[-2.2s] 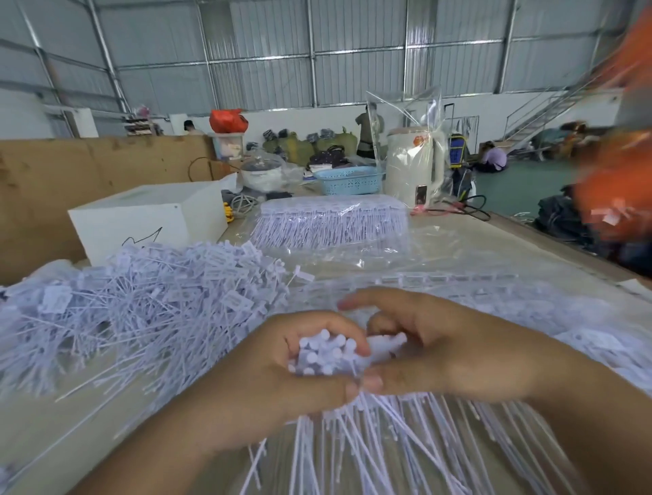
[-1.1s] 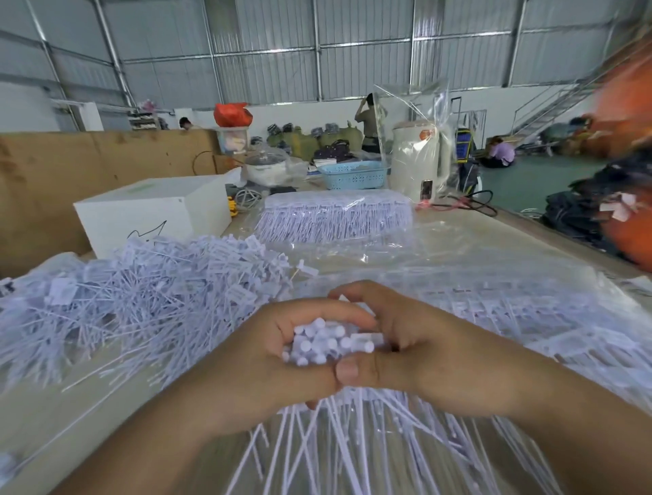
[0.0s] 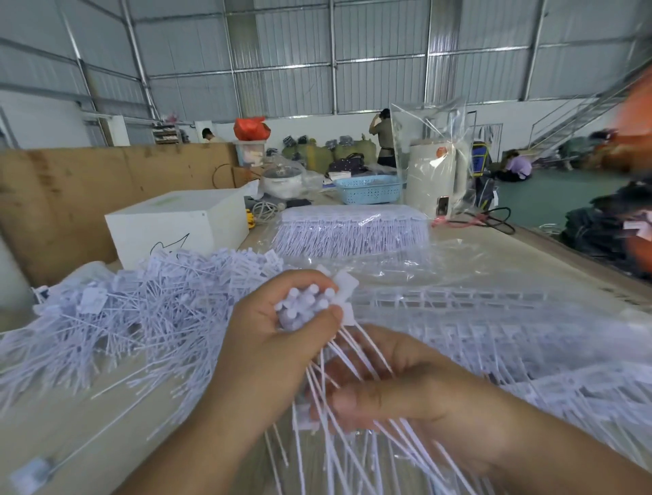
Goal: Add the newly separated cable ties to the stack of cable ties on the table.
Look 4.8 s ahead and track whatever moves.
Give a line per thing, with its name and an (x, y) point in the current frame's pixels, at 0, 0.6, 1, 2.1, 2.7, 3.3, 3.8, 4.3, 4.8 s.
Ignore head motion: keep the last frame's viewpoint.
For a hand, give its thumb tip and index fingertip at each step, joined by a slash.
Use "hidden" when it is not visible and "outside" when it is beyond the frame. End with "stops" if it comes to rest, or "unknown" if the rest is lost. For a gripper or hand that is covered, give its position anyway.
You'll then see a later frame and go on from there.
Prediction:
strip of white cable ties: hidden hidden hidden (344, 417) (369, 430) (357, 414) (361, 385) (374, 399) (379, 391)

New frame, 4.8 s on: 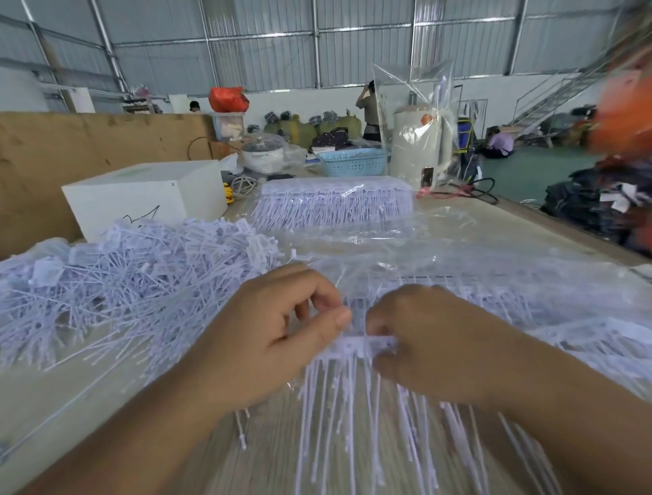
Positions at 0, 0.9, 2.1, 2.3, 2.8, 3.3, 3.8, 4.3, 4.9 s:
strip of white cable ties: (359, 352) (326, 306) (349, 327) (341, 326) (304, 296) (294, 287) (314, 276) (313, 294) (323, 289)
left hand: (347, 314)/(343, 317) (264, 213)/(319, 287) (344, 326)/(363, 309) (331, 319)/(342, 308) (232, 265)/(248, 251) (195, 250)/(205, 235) (205, 279)/(241, 250) (302, 237)/(323, 253) (368, 264)/(380, 225)
right hand: (370, 347)/(386, 347) (339, 294)/(337, 305) (342, 307)/(371, 333) (338, 304)/(355, 326) (340, 343)/(387, 336) (352, 304)/(356, 298) (362, 271)/(353, 230) (332, 310)/(315, 264) (338, 282)/(334, 211)

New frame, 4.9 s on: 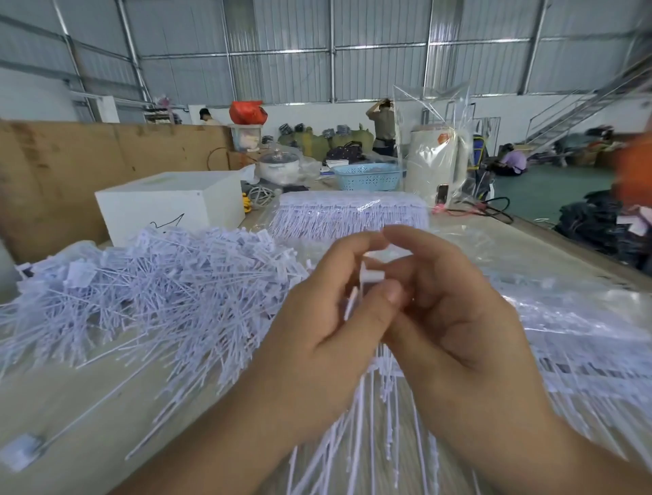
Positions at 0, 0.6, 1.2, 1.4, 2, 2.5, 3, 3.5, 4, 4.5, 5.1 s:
strip of white cable ties: (362, 306) (326, 271) (386, 267) (368, 255) (353, 318) (372, 325) (364, 306) (344, 297) (357, 324) (349, 312) (352, 301)
left hand: (403, 284)/(413, 247) (260, 210)/(296, 234) (352, 288)/(345, 272) (348, 275)/(337, 255) (355, 316)/(376, 296) (368, 348)/(365, 316) (372, 301)/(314, 337) (362, 296)/(299, 332) (353, 295)/(368, 291) (334, 295)/(344, 309) (364, 301)/(307, 330)
right hand: (371, 299)/(374, 234) (376, 292)/(389, 270) (419, 280)/(451, 223) (398, 301)/(407, 245) (365, 322)/(352, 287) (387, 314)/(411, 326) (376, 287)/(396, 312) (354, 287)/(368, 315) (370, 311)/(376, 328) (375, 309)/(395, 321) (361, 297)/(399, 326)

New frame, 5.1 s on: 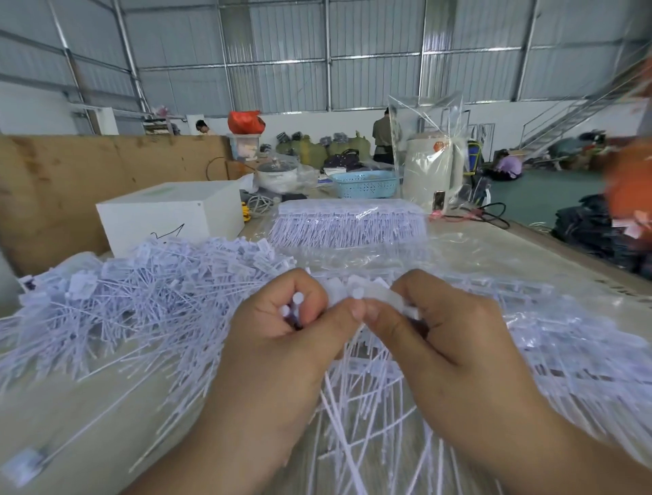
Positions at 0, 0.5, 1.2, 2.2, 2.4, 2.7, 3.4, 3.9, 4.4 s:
strip of white cable ties: (351, 311) (343, 334) (354, 340) (347, 363) (338, 339) (331, 314) (297, 306) (358, 344) (330, 316)
left hand: (364, 311)/(308, 340) (356, 376)/(358, 324) (374, 357)/(347, 354) (381, 392)/(374, 372) (355, 339)/(345, 339) (362, 304)/(345, 299) (323, 290)/(298, 292) (372, 370)/(405, 330) (334, 311)/(337, 300)
right hand: (361, 307)/(398, 335) (360, 354)/(355, 323) (368, 331)/(407, 355) (362, 360)/(396, 379) (377, 334)/(410, 356) (377, 287)/(414, 330) (411, 271)/(418, 303) (378, 355)/(351, 306) (381, 345)/(375, 328)

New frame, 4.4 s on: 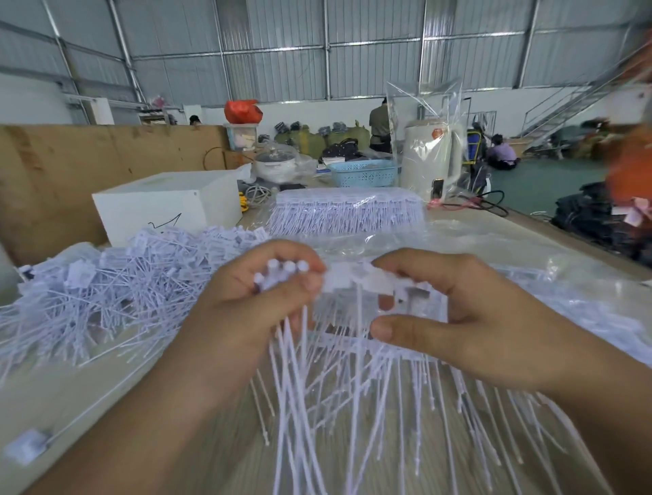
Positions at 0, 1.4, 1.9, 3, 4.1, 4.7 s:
strip of white cable ties: (321, 296) (332, 328) (334, 313) (330, 354) (339, 354) (340, 338)
left hand: (324, 290)/(327, 281) (349, 333)/(369, 295) (358, 314)/(361, 299) (345, 383)/(366, 354) (372, 391)/(410, 339) (358, 366)/(370, 340)
right hand: (371, 323)/(366, 309) (376, 312)/(402, 341) (373, 275)/(411, 309) (348, 338)/(366, 355) (348, 362)/(332, 269) (358, 339)/(397, 345)

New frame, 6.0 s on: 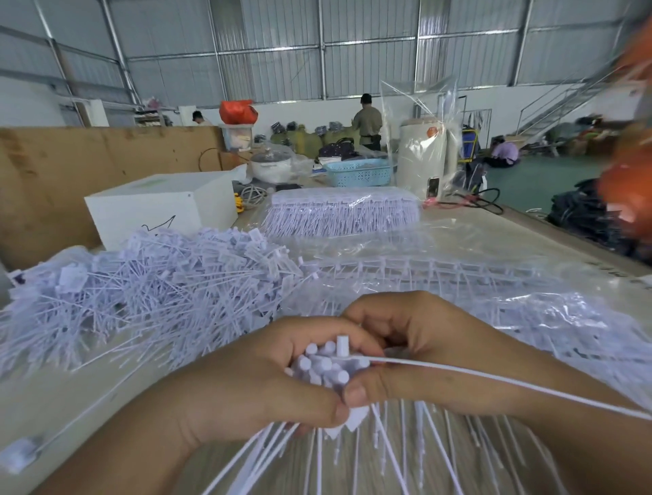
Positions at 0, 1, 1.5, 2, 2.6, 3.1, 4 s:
strip of white cable ties: (331, 376) (324, 330) hidden hidden (315, 334) (312, 348) (307, 314)
left hand: (350, 414)/(383, 372) (351, 353)/(352, 315) unknown
right hand: (340, 392)/(342, 354) (351, 329)/(343, 294) unknown

